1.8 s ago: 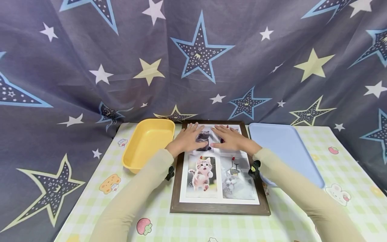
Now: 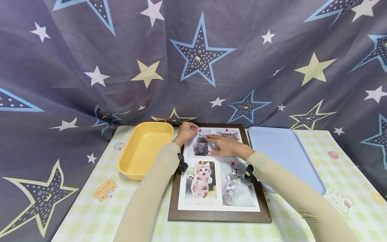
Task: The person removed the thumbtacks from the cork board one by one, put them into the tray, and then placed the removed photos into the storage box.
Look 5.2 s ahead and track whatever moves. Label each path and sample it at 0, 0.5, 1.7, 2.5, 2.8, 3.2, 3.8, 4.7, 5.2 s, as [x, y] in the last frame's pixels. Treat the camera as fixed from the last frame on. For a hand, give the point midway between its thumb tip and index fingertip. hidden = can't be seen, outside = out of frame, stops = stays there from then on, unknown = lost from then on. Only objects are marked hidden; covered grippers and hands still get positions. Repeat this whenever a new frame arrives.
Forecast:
left hand: [192, 129] [193, 130] [195, 141] [198, 144] stops
right hand: [202, 146] [202, 145] [197, 128] [196, 129] stops

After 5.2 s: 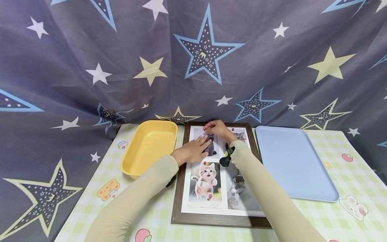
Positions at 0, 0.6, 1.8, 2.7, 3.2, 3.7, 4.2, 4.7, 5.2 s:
red thumbtack: [205, 130] [205, 130] [205, 130] [205, 130] [205, 129] [205, 129] [208, 129] [217, 127] [240, 126]
right hand: [200, 130] [200, 130] [200, 130] [201, 129] [201, 128] [201, 128] [203, 126] [212, 123] [232, 122]

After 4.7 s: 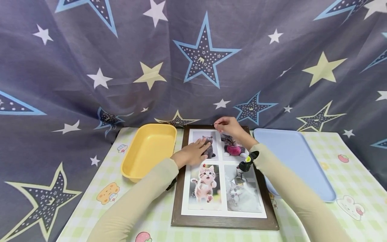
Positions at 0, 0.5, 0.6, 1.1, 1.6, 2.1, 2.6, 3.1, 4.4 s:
red thumbtack: [216, 129] [238, 129] [244, 129] [265, 130] [267, 133] [265, 135] [261, 135] stops
right hand: [210, 125] [231, 124] [236, 123] [257, 123] [260, 129] [258, 131] [255, 131] stops

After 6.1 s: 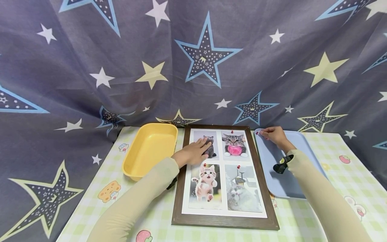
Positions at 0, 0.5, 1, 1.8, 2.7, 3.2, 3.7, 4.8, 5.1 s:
right hand: [256, 133] [255, 133] [256, 133] [252, 128] [226, 125] [216, 131] [212, 135] stops

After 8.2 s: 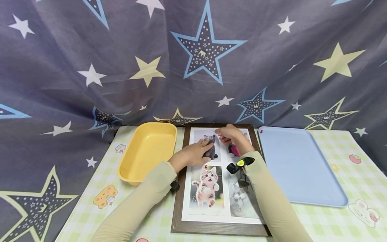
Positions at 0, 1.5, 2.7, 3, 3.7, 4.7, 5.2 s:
gray cat photo: [206, 146] [207, 145] [207, 143] [206, 140] [205, 133] [201, 128] [191, 133]
right hand: [211, 134] [213, 134] [210, 133] [211, 130] [211, 124] [208, 120] [196, 122]

